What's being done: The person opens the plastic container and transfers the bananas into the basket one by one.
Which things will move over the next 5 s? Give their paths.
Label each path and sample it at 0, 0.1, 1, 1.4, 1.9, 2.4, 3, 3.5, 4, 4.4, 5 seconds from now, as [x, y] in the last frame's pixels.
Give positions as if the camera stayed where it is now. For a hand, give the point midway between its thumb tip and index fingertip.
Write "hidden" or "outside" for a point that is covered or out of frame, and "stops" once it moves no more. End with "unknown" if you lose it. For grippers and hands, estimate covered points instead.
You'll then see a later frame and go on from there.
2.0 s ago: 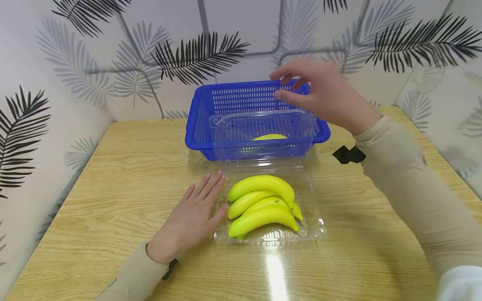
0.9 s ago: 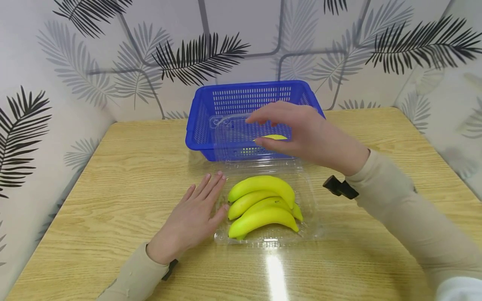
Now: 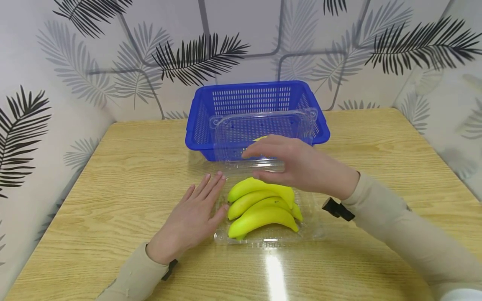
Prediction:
yellow banana: [264, 217] [264, 217] [264, 217] [264, 217] [264, 217] [264, 217] [264, 217] [264, 217] [264, 216] [262, 213] [262, 207]
right hand: [250, 168] [250, 169] [253, 185] [254, 190] [257, 199] [261, 208] [265, 213] [267, 213] [267, 211] [267, 209] [268, 203]

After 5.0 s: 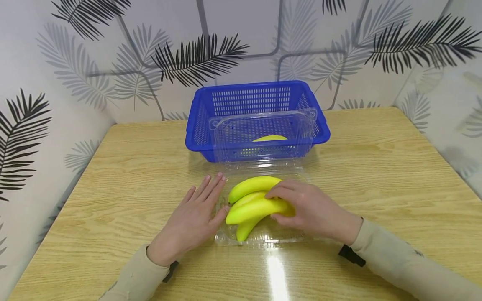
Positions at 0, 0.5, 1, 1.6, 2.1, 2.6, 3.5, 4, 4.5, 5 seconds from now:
yellow banana: [262, 207] [265, 197] [265, 191] [265, 185] [265, 182] [265, 177] [267, 167] [268, 161] [268, 150] [269, 134]
right hand: [268, 203] [273, 194] [274, 189] [273, 184] [273, 181] [274, 176] [276, 168] [277, 161] [279, 151] [280, 139]

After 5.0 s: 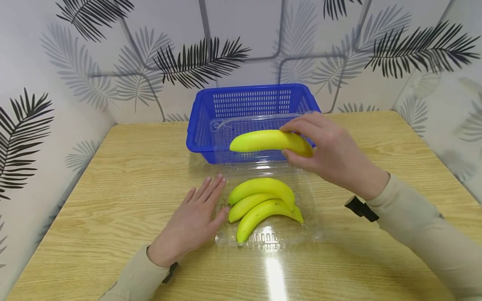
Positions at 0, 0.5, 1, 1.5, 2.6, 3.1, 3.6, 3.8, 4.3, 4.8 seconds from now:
yellow banana: [271, 140] [272, 128] [273, 117] [272, 106] [271, 92] [271, 91] stops
right hand: [281, 144] [283, 133] [284, 124] [284, 114] [282, 100] [280, 98] stops

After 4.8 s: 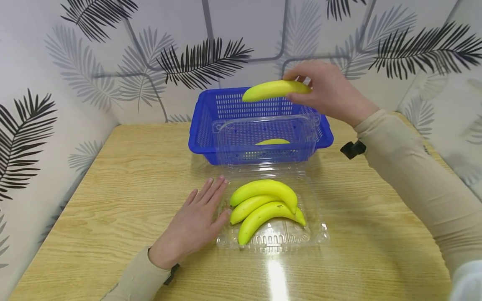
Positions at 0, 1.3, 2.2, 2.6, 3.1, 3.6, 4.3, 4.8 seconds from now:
yellow banana: [276, 89] [274, 101] [272, 113] [269, 120] [268, 125] [269, 130] [269, 134] [270, 139]
right hand: [284, 95] [282, 106] [277, 118] [276, 121] [276, 127] [276, 130] [275, 137] [274, 140]

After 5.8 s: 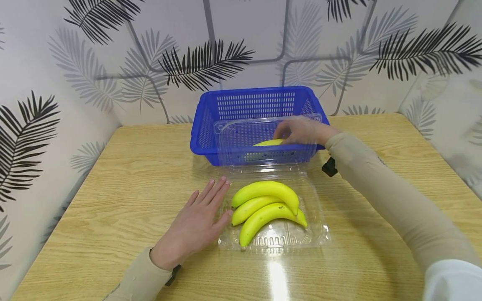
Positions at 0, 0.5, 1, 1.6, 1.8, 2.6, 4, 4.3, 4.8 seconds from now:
right hand: [276, 144] [276, 144] [275, 139] [275, 127] [276, 124] [279, 112] [275, 101] [272, 107] [269, 117]

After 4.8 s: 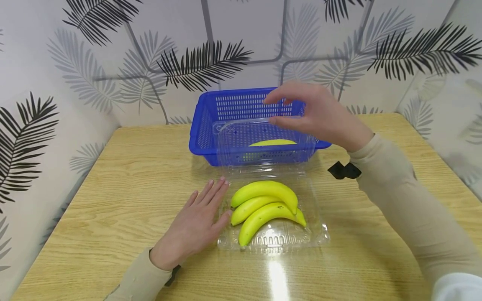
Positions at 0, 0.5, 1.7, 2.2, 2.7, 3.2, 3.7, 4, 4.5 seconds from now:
right hand: [268, 118] [265, 134] [260, 165] [260, 174] [261, 180] [265, 184] [268, 186] stops

